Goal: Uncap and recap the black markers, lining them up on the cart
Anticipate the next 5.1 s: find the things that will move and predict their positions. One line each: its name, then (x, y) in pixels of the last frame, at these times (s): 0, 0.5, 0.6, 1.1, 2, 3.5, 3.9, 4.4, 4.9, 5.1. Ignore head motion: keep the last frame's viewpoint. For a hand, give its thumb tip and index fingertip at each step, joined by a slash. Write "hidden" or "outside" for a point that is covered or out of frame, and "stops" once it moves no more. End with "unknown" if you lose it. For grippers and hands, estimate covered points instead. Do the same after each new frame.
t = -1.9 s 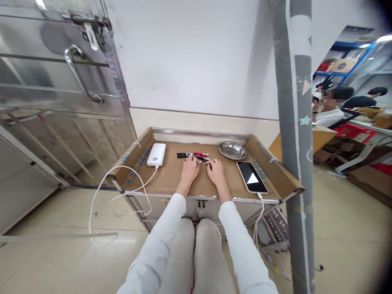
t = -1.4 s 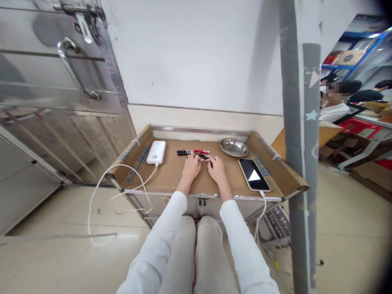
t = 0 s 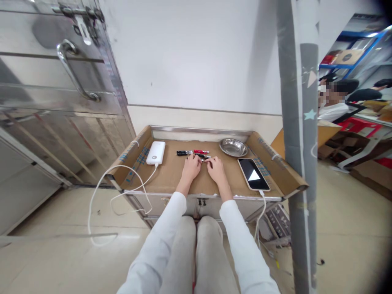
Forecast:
left hand: (198, 162)/(200, 163) (198, 162)/(201, 163) (198, 162)/(201, 163) (199, 162)/(201, 162) (202, 162)/(203, 161) (201, 155)/(200, 150) (199, 154)/(198, 150) (198, 154)/(199, 154) (199, 155)/(200, 155) (202, 158)/(203, 158)

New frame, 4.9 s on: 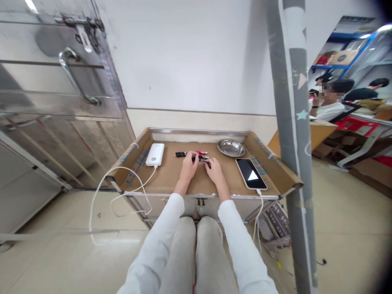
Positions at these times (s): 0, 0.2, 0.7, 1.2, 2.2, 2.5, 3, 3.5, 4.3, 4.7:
black marker cap: (194, 158) (196, 161) (199, 166) stops
left hand: (197, 156)/(198, 156) (200, 158)/(202, 159) (203, 166)/(205, 165) (202, 166)/(204, 164) stops

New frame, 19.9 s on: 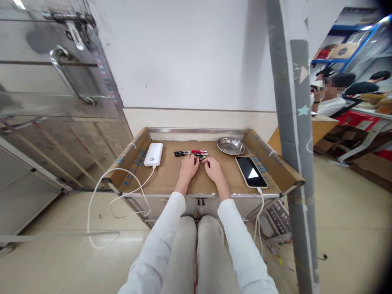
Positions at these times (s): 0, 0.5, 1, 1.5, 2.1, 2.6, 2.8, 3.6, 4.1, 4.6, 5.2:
black marker: (198, 157) (199, 157) (198, 157) (199, 156) (200, 157) (200, 157) (200, 157) (200, 157) (203, 158) (206, 160) (206, 160)
left hand: (197, 160)/(196, 161) (198, 160)/(197, 161) (198, 160)/(197, 160) (198, 160)/(197, 160) (198, 160)/(197, 160) (198, 160)/(197, 160) (199, 160)/(198, 160) (199, 160)/(198, 160) (203, 159)/(203, 158) (199, 154)/(197, 152) (194, 152)/(192, 150)

